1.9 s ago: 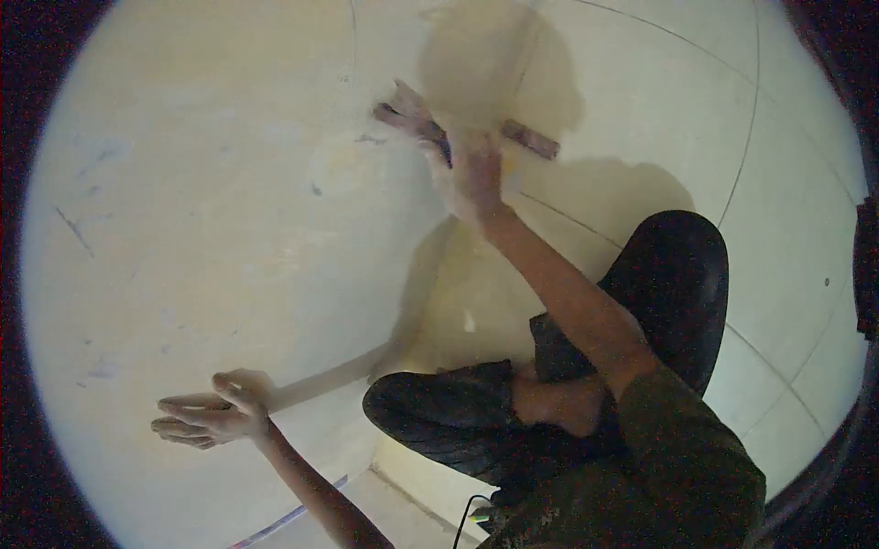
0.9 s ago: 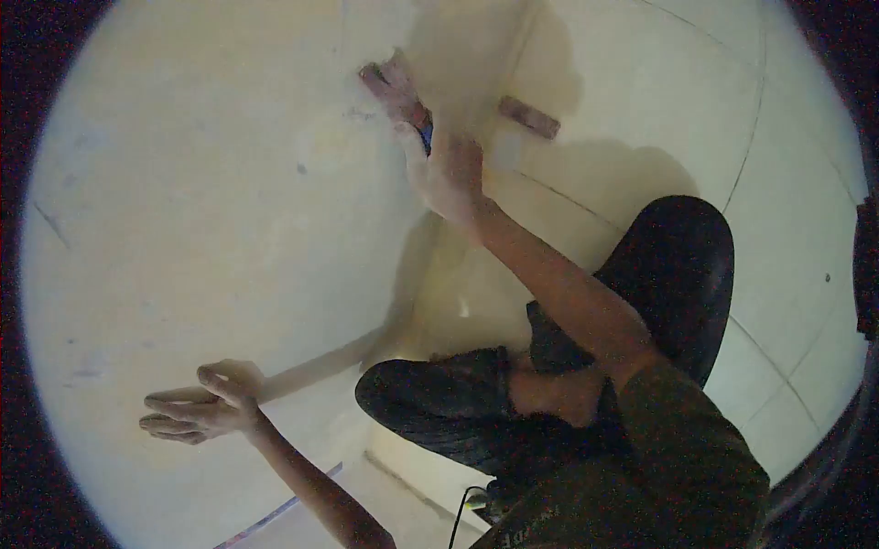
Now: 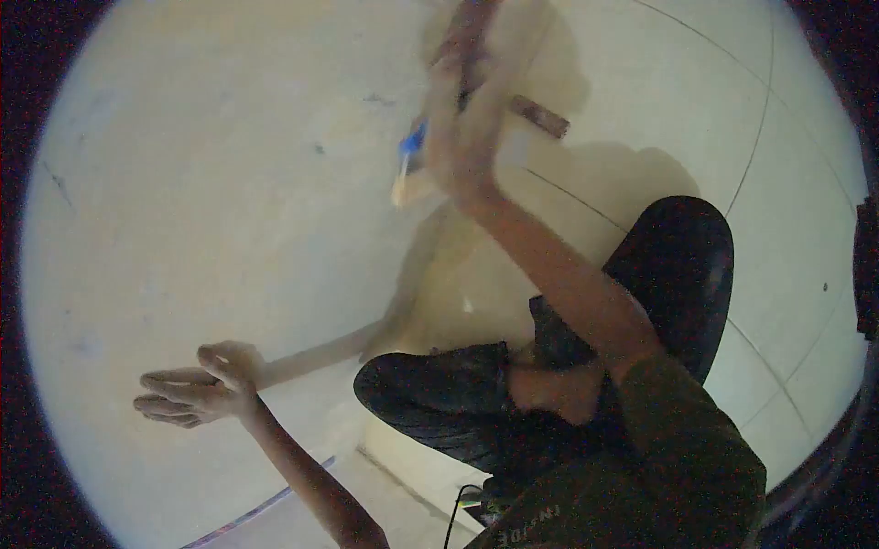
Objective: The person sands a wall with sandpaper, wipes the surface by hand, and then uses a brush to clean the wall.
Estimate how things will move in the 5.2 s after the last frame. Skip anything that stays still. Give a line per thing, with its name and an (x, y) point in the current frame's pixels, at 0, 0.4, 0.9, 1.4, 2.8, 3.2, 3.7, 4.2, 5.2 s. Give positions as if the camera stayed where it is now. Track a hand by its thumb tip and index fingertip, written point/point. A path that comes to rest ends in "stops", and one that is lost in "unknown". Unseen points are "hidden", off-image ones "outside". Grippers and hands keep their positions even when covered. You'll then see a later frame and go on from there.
blue-handled paintbrush with curled sandpaper: (437, 107) (652, 29) (437, 229) (450, 219) (468, 210) (447, 266) (191, 467) hidden hidden
left hand: (201, 351)/(140, 377) (207, 336)/(152, 352) (244, 286)/(209, 270) (178, 186)/(107, 175) (178, 421)/(148, 432) (230, 420)/(206, 433) (259, 442)/(250, 462) (347, 390)/(353, 383) (441, 418)/(418, 400)
right hand: (429, 67)/(443, 71) outside (434, 184)/(420, 213) (448, 179)/(434, 201) (467, 177)/(451, 195) (444, 229)/(420, 245) (154, 495)/(150, 454) unknown

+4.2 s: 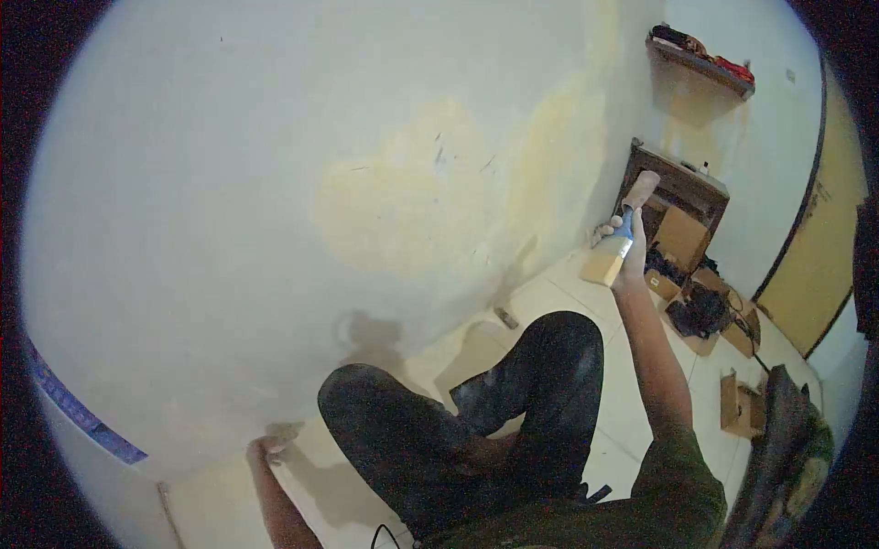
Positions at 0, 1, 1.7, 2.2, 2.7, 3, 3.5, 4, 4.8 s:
blue-handled paintbrush with curled sandpaper: (622, 229) (585, 137) (562, 102) (536, 133) (496, 148) (499, 135) (514, 135) (501, 176) (501, 178)
left hand: (287, 426)/(277, 433) (354, 520)/(339, 490) (363, 514)/(348, 495) (329, 448)/(326, 439) (456, 68)/(451, 26) (439, 85)/(419, 34) (447, 148)/(406, 111) (431, 212)/(383, 177) (440, 242)/(412, 206)
right hand: (638, 209)/(620, 219) (585, 107)/(595, 114) (578, 81)/(583, 84) (544, 120)/(543, 124) (494, 145)/(505, 137) (495, 126)/(489, 129) (521, 125)/(527, 122) (496, 173)/(503, 162) (490, 178)/(499, 161)

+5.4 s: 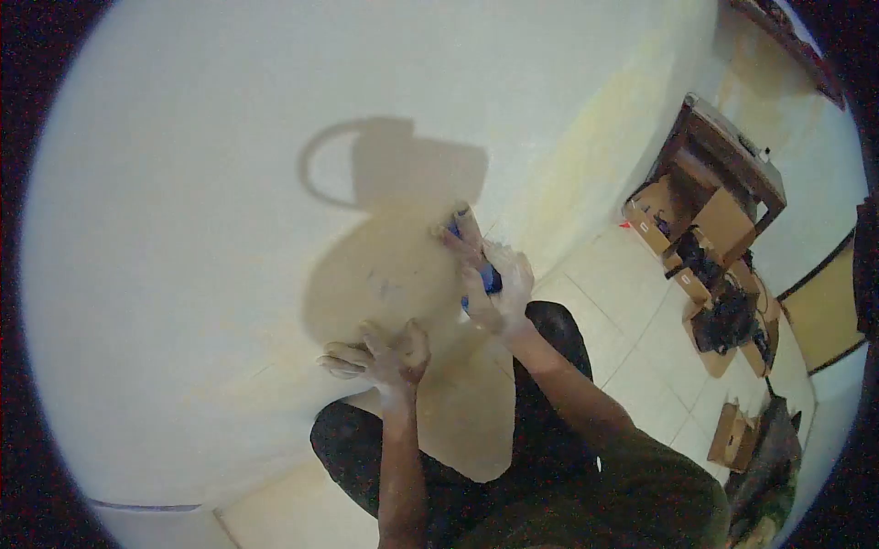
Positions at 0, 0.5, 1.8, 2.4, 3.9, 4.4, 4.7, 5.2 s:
blue-handled paintbrush with curled sandpaper: (479, 266) (475, 236) (447, 234) (436, 219) (415, 278) (353, 249) (385, 265) (389, 259)
left hand: (412, 322)/(354, 322) (423, 325)/(361, 323) (425, 329)/(379, 314) (425, 325)/(377, 314) (414, 327)/(383, 315) (416, 327)/(387, 317) (427, 330)/(392, 316) (426, 331)/(397, 318)
right hand: (459, 266)/(473, 231) (462, 239)/(470, 210) (437, 242)/(443, 211) (425, 226)/(435, 192) (405, 271)/(411, 246) (345, 264)/(353, 224) (377, 270)/(384, 228) (380, 272)/(382, 235)

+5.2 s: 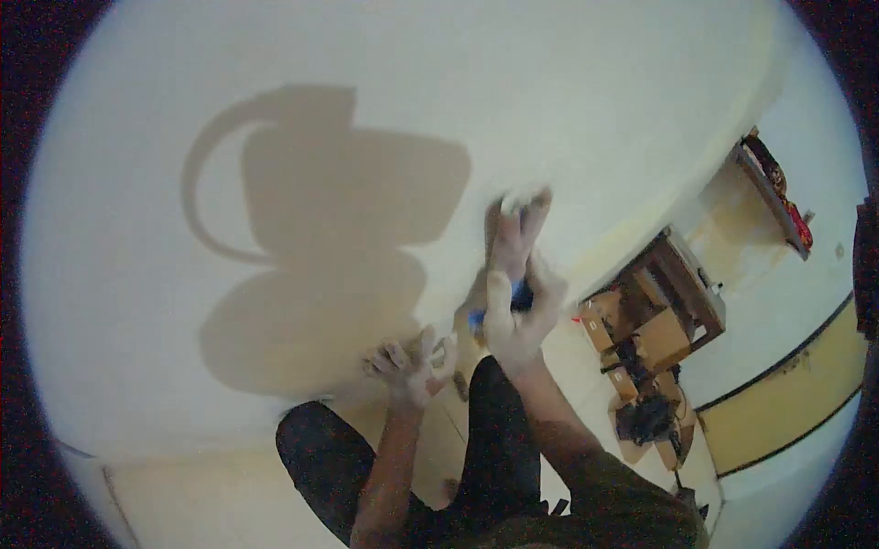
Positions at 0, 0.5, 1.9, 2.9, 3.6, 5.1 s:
blue-handled paintbrush with curled sandpaper: (510, 277) (536, 319) (548, 306) (543, 311) (574, 266) (547, 279)
left hand: (439, 351)/(422, 332) (429, 367)/(399, 352) (448, 354)/(418, 342) (444, 365)/(392, 343) (460, 352)/(433, 315) (423, 345)/(415, 331)
right hand: (490, 285)/(518, 258) (520, 320)/(550, 300) (533, 304)/(555, 285) (527, 305)/(551, 288) (567, 257)/(582, 245) (521, 281)/(549, 260)

